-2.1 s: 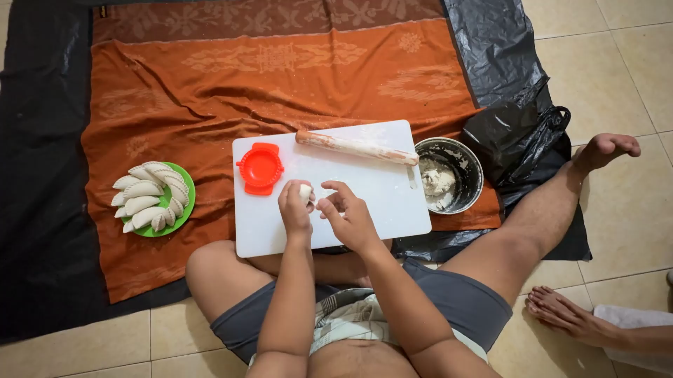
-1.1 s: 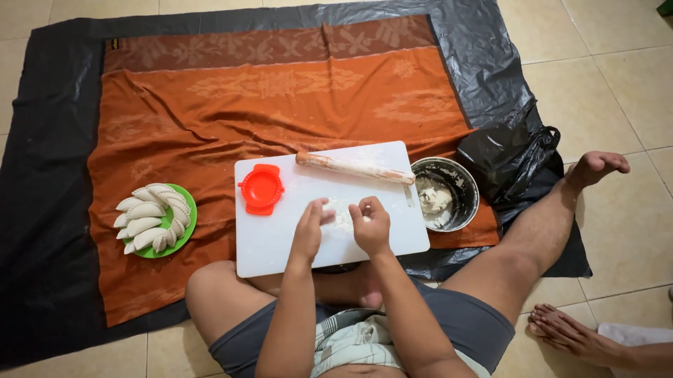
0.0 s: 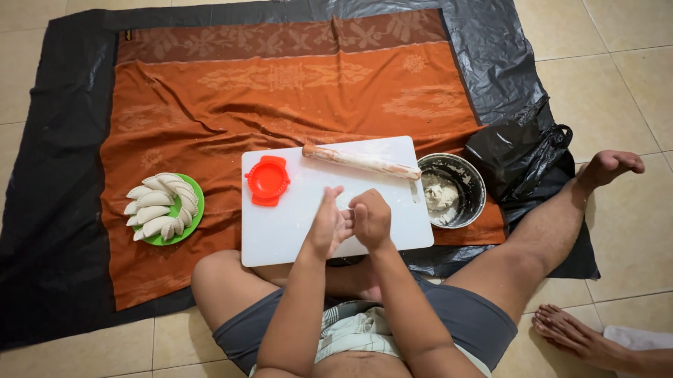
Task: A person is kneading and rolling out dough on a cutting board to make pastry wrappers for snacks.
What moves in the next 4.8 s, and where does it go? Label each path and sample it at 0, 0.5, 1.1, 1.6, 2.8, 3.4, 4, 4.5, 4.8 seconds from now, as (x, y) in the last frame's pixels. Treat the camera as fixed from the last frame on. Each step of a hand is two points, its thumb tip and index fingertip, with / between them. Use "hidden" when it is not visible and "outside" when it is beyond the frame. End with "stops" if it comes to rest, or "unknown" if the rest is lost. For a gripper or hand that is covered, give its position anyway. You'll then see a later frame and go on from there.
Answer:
small white dough ball: (324, 204) (331, 199) (334, 213) hidden (313, 214) (339, 217) (367, 219) (303, 214) (316, 214)
left hand: (324, 184)/(341, 185) (334, 197)/(326, 186) (313, 190)/(334, 202) (344, 203)/(355, 198) (307, 200)/(318, 215) (335, 198)/(336, 198) (329, 201)/(328, 197) (303, 196)/(309, 205) (318, 198)/(320, 228)
right hand: (363, 203)/(348, 208) (362, 190)/(345, 179) (340, 211)/(328, 200) (363, 193)/(362, 201) (329, 210)/(321, 203) (348, 200)/(341, 215) (386, 192)/(366, 206) (374, 206)/(348, 185) (351, 228)/(344, 188)

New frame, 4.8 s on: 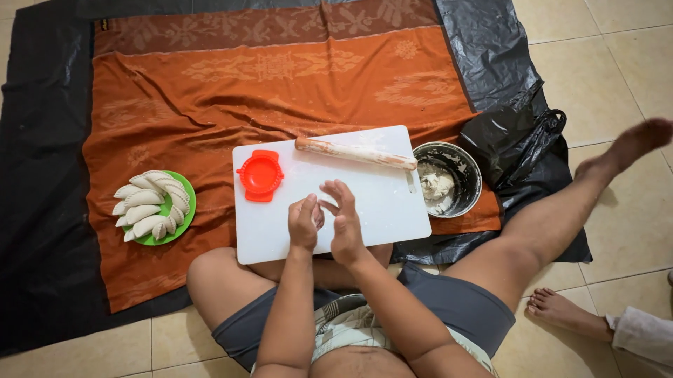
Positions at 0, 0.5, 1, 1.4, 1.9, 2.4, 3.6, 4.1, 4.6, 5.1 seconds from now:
small white dough ball: (309, 206) (335, 205) (351, 210) (301, 199) (318, 204) (351, 209) hidden (346, 209) (300, 205) (318, 214)
left hand: (310, 190)/(314, 221) (310, 182)/(311, 184) (328, 188)/(331, 192) (281, 185)/(288, 172) (286, 188)/(312, 187) (313, 184)/(319, 185) (320, 190)/(317, 186) (326, 189)/(317, 186) (310, 190)/(314, 204) (293, 190)/(316, 188)
right hand: (344, 219)/(337, 179) (339, 198)/(326, 193) (359, 183)/(353, 194) (345, 194)/(328, 174) (329, 213)/(313, 189) (330, 202)/(351, 204) (333, 195)/(330, 200) (323, 206)/(339, 204) (348, 190)/(324, 188) (327, 207)/(315, 201)

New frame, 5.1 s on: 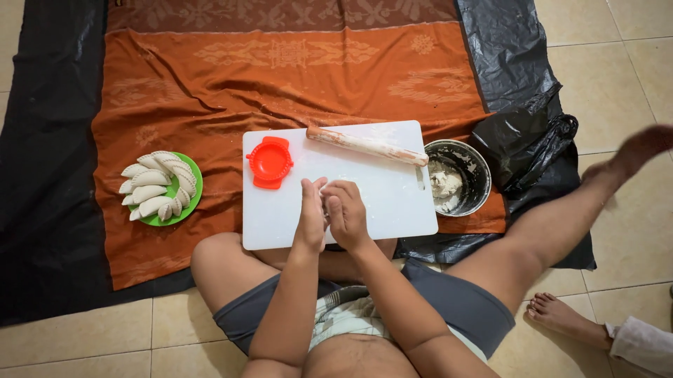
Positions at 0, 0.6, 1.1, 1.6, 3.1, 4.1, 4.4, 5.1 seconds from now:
small white dough ball: (324, 205) (342, 193) hidden hidden (366, 198) (326, 201) (327, 200) (330, 196)
left hand: (300, 179)/(322, 178) (329, 188)/(336, 174) (303, 182)/(312, 213) (334, 184)/(347, 182) (332, 183)/(334, 191) (313, 178)/(327, 186) (341, 185)/(346, 189) (321, 180)/(334, 190)
right hand: (334, 198)/(321, 191) (366, 175)/(344, 171) (348, 194)/(331, 184) (340, 190)/(347, 177) (352, 185)/(361, 191) (333, 199)/(321, 187) (346, 186)/(352, 196) (361, 180)/(347, 178)

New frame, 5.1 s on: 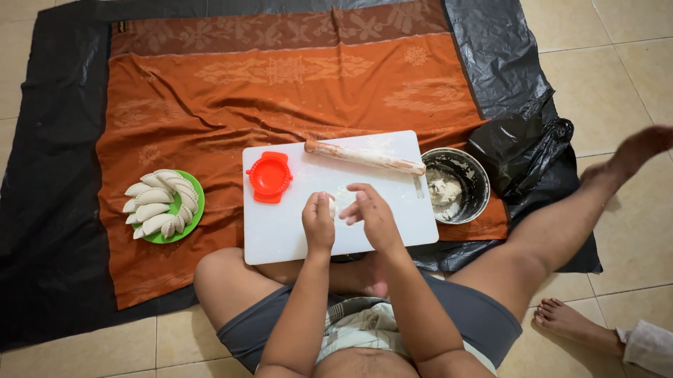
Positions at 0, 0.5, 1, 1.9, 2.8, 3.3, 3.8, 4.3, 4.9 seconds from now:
small white dough ball: (331, 208) (336, 212) (378, 210) (347, 215) (324, 206) (340, 209) (356, 213) (324, 199) (335, 200)
left hand: (321, 192)/(335, 202) (323, 193)/(331, 198) (346, 203)/(337, 194) (332, 194)/(343, 209) (331, 193)/(337, 198) (328, 192)/(343, 196) (360, 207)/(351, 192) (295, 182)/(329, 193) (323, 184)/(345, 189)
right hand: (361, 191)/(347, 189) (344, 200)/(334, 197) (359, 199)/(376, 205) (338, 206)/(343, 193) (342, 205)/(344, 189) (343, 205)/(337, 213) (366, 196)/(363, 190) (371, 201)/(353, 181) (362, 200)/(344, 204)

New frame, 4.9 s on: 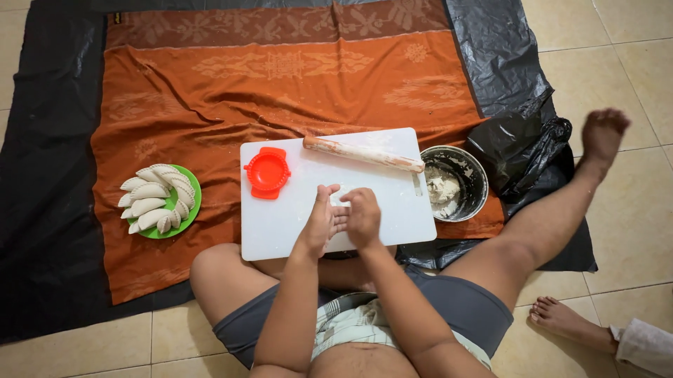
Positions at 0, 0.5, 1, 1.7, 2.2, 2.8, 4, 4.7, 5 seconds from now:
small white dough ball: (330, 194) (340, 194) (331, 207) (346, 198) (319, 212) (362, 208) (369, 203) (313, 215) (315, 213)
left hand: (318, 179)/(340, 183) (345, 191)/(342, 184) (315, 185)/(332, 215) (344, 195)/(342, 183) (309, 189)/(319, 215) (339, 196)/(339, 194) (336, 200)/(335, 202) (305, 194)/(314, 208) (314, 194)/(329, 202)
right hand: (357, 195)/(339, 199) (362, 191)/(350, 174) (344, 208)/(330, 187) (350, 192)/(351, 181) (334, 213)/(324, 197) (343, 202)/(356, 196) (362, 195)/(358, 196) (319, 213)/(318, 196) (328, 208)/(324, 206)

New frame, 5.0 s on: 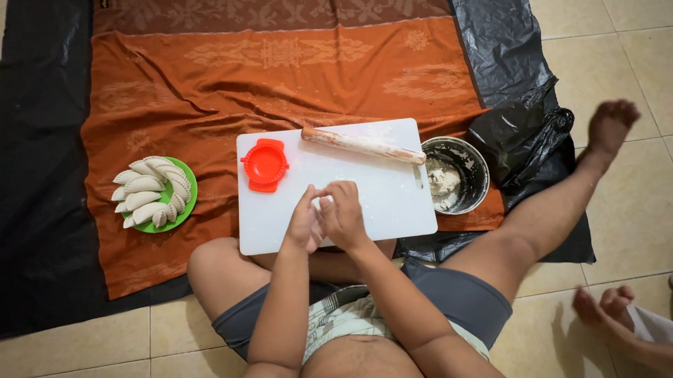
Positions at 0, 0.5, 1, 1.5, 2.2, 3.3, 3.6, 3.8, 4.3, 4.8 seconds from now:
small white dough ball: (309, 203) (311, 200) (313, 197) (319, 210) (358, 201) (366, 198) (368, 198) (348, 200) (297, 205) (331, 209)
left hand: (308, 184)/(323, 192) (326, 193)/(331, 192) (320, 193)/(315, 186) (302, 187)/(313, 189) (335, 196)/(331, 190) (335, 185)/(335, 184) (353, 200)/(347, 197) (344, 197)/(341, 188) (309, 188)/(311, 213) (323, 190)/(326, 192)
right hand: (323, 198)/(318, 197) (343, 182)/(349, 192) (342, 184)/(327, 183) (326, 202)/(316, 195) (348, 184)/(353, 208) (358, 187)/(344, 191) (355, 185)/(366, 178) (363, 176)/(364, 175) (339, 204)/(323, 189) (334, 198)/(332, 202)

